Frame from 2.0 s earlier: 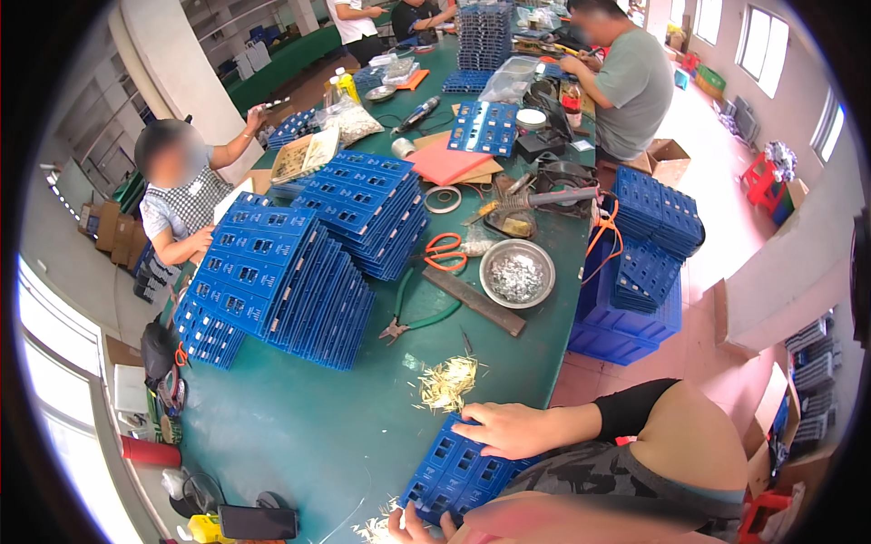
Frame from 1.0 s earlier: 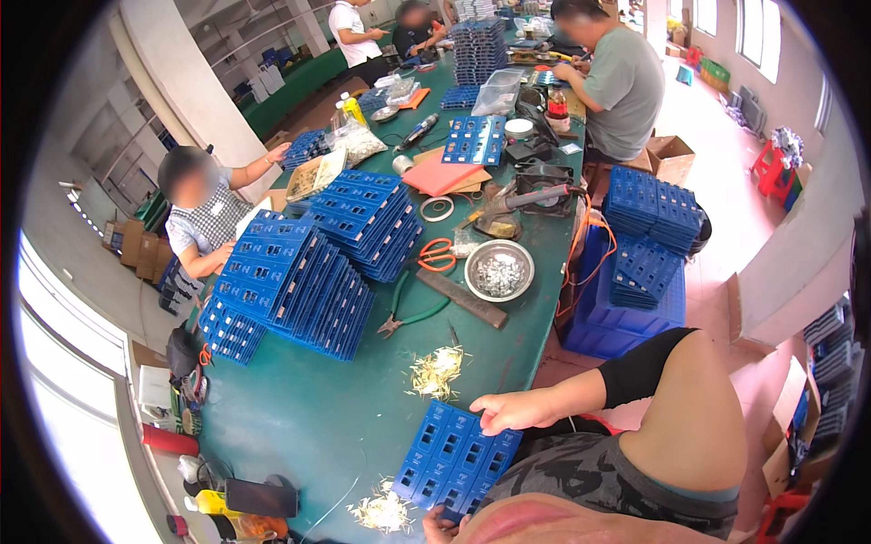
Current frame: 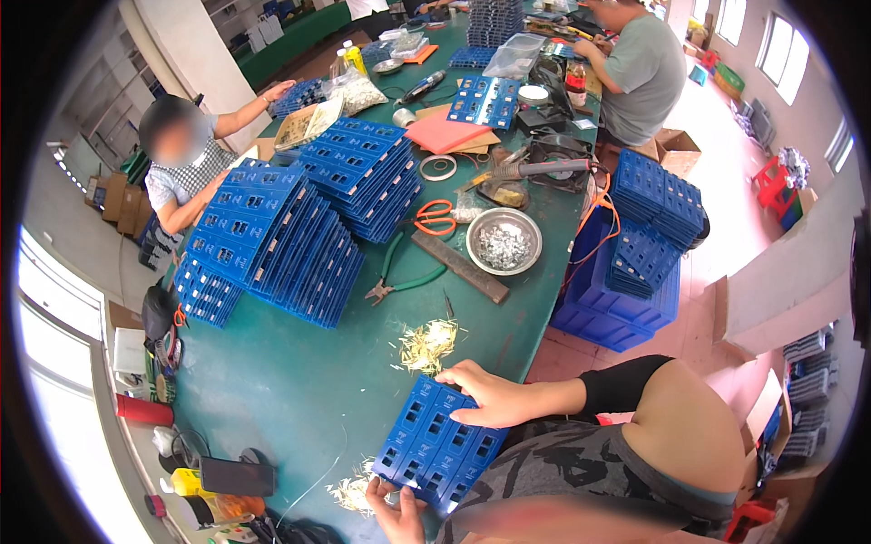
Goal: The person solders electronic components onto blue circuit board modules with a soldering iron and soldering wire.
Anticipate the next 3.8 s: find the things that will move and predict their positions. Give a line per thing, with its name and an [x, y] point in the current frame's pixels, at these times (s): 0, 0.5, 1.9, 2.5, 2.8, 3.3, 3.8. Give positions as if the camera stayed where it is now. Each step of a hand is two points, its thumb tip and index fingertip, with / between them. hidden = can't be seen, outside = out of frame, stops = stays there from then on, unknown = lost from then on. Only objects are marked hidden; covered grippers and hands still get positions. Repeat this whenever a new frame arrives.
blue circuit board panel: [438, 446] [435, 440] [446, 443] [436, 443] [417, 398] [444, 380] [395, 407]
left hand: [412, 486]/[387, 478] [410, 480]/[373, 462] [456, 509]/[456, 509] [439, 513]/[436, 515] [418, 479]/[412, 474] [420, 461]/[412, 453] [496, 455]/[387, 409]
right hand: [454, 416]/[436, 377] [434, 401]/[417, 373] [508, 417]/[483, 392] [492, 410]/[477, 406] [492, 369]/[468, 355] [524, 369]/[509, 364] [481, 423]/[456, 416]

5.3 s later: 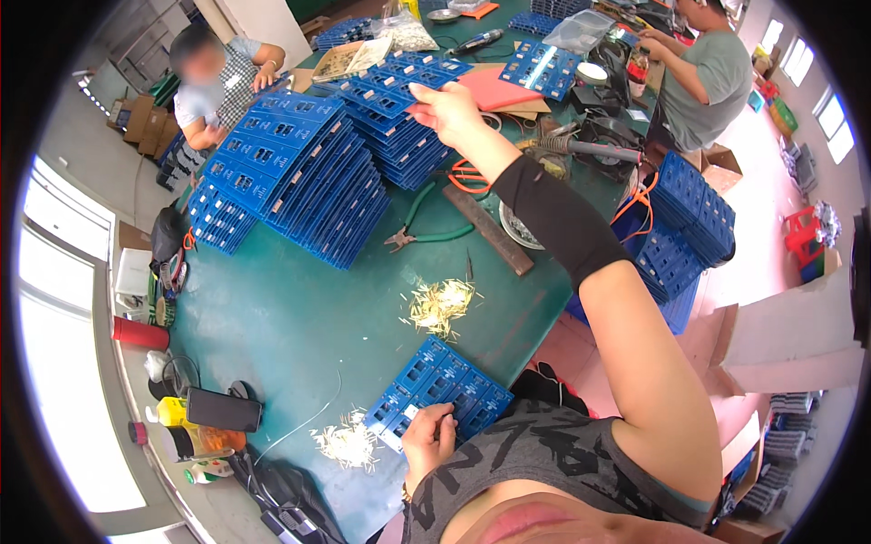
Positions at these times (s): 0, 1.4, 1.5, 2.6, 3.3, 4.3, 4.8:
blue circuit board panel: [404, 82] [390, 94] stops
left hand: [447, 415]/[447, 407] [430, 415]/[434, 408] [430, 414]/[427, 404] [555, 534]/outside [471, 399]/[473, 404] [467, 451]/[447, 417] [467, 450]/[442, 417]
right hand: [410, 86]/[419, 89] [446, 79]/[422, 121] [542, 301]/[457, 298] outside outside [656, 288]/[666, 277] [635, 296]/[650, 268]

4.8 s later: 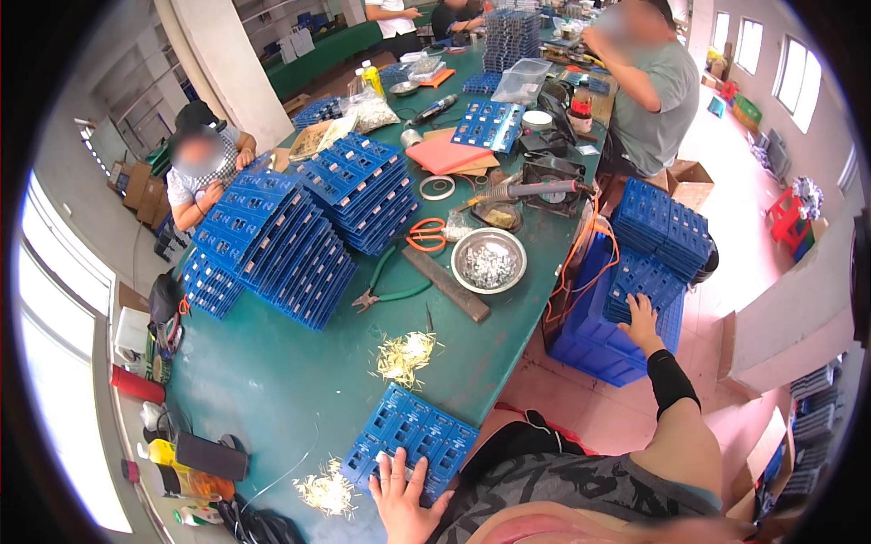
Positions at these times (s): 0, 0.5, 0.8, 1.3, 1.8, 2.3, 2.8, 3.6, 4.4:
blue circuit board panel: [644, 284] [649, 283] [649, 286] [730, 277] [556, 367] [389, 449] [387, 426] [371, 433] [395, 446]
left hand: [451, 497]/[421, 465] [439, 494]/[407, 463] [440, 493]/[409, 461] [436, 487]/[405, 456] [520, 494]/[428, 424] [344, 491]/[336, 468] [379, 468]/[352, 454] [375, 474]/[328, 459] [384, 498]/[341, 486]
right hand: [619, 328]/[629, 297] [637, 310]/[631, 305] [648, 301]/[641, 300] [735, 293]/[754, 284] [558, 403]/[556, 402] [436, 419]/[424, 396] [452, 392]/[435, 366] [447, 414]/[420, 393] [454, 432]/[424, 412]

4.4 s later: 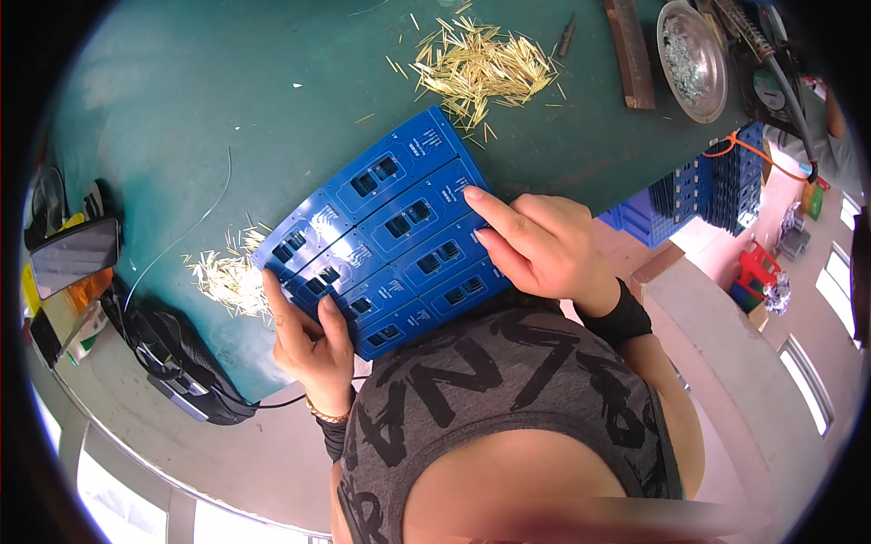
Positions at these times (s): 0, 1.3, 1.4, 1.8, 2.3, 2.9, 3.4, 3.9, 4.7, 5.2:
small brass pin: hidden hidden hidden hidden hidden hidden [276, 221] [294, 208] [290, 217] hidden
left hand: [324, 293]/[259, 272] [348, 305]/[291, 274] [351, 302]/[291, 268] [351, 297]/[297, 263] [283, 264]/[273, 261] [219, 205]/[210, 204] [262, 225]/[257, 222] [287, 215]/[280, 215] [283, 225]/[277, 222] [310, 247]/[276, 218]
right hand: [486, 234]/[468, 192] [504, 225]/[481, 191] [507, 219]/[482, 187] [514, 221]/[490, 181] [506, 214]/[481, 184] [460, 119]/[443, 98] [375, 96]/[379, 90] [399, 54]/[383, 51] [426, 114]/[393, 58] [409, 135]/[364, 96]

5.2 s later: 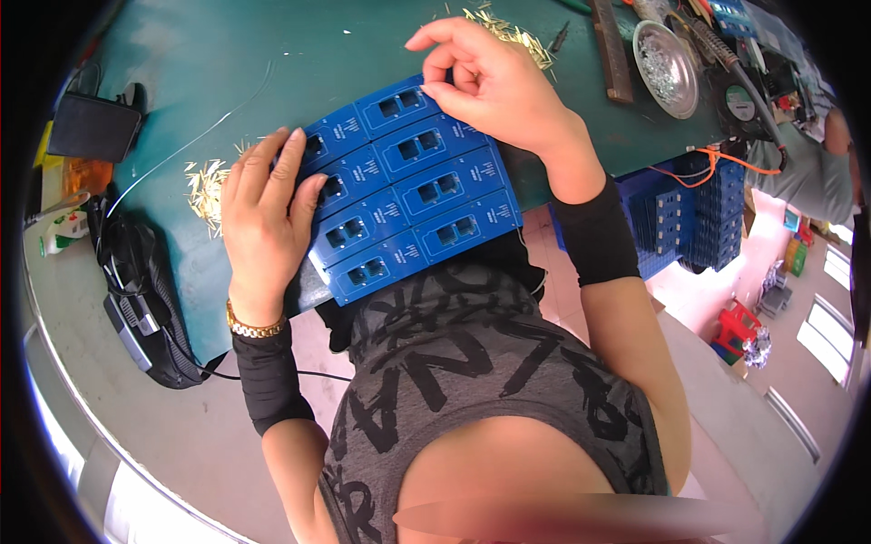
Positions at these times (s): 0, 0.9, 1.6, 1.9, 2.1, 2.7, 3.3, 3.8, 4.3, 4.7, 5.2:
left hand: [318, 175]/[300, 133] [311, 169]/[305, 132] [324, 176]/[307, 129] [271, 205]/[233, 151] [286, 236]/[251, 171] [245, 144]/[241, 119] [253, 167]/[245, 160] [247, 175]/[240, 170] [229, 155]/[231, 143] [247, 167]/[249, 152] [225, 146]/[226, 134]
right hand: [433, 91]/[408, 47] [436, 87]/[413, 21] [420, 66]/outside [434, 90]/[414, 6] [430, 93]/[418, 70] [458, 36]/[453, 25] [419, 51]/[422, 47] [417, 44]/[412, 29] [437, 37]/[416, 38] [527, 70]/[514, 56] [532, 93]/[522, 58]

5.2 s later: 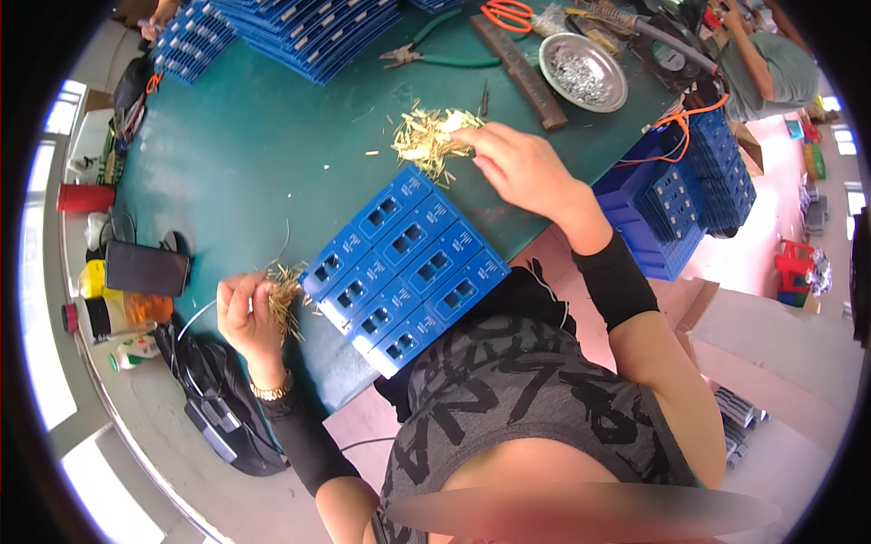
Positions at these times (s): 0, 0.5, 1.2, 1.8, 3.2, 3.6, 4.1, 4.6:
small brass pin: hidden hidden [322, 275] [328, 256] hidden hidden hidden hidden
small brass pin: hidden hidden hidden [418, 183] [393, 199] [390, 204] [394, 205] hidden
left hand: [263, 280]/[261, 271] [265, 278]/[268, 265] [311, 282]/[290, 253] [323, 262]/[320, 249] [337, 281]/[316, 253] [269, 274]/[261, 255] [298, 272]/[291, 266] [289, 269]/[279, 269]
right hand: [479, 161]/[455, 137] [490, 162]/[493, 160] [435, 177]/[420, 174] [427, 176]/[412, 159] [404, 198]/[384, 172] [400, 200]/[372, 158] [413, 218]/[408, 204] [377, 150]/[378, 142]

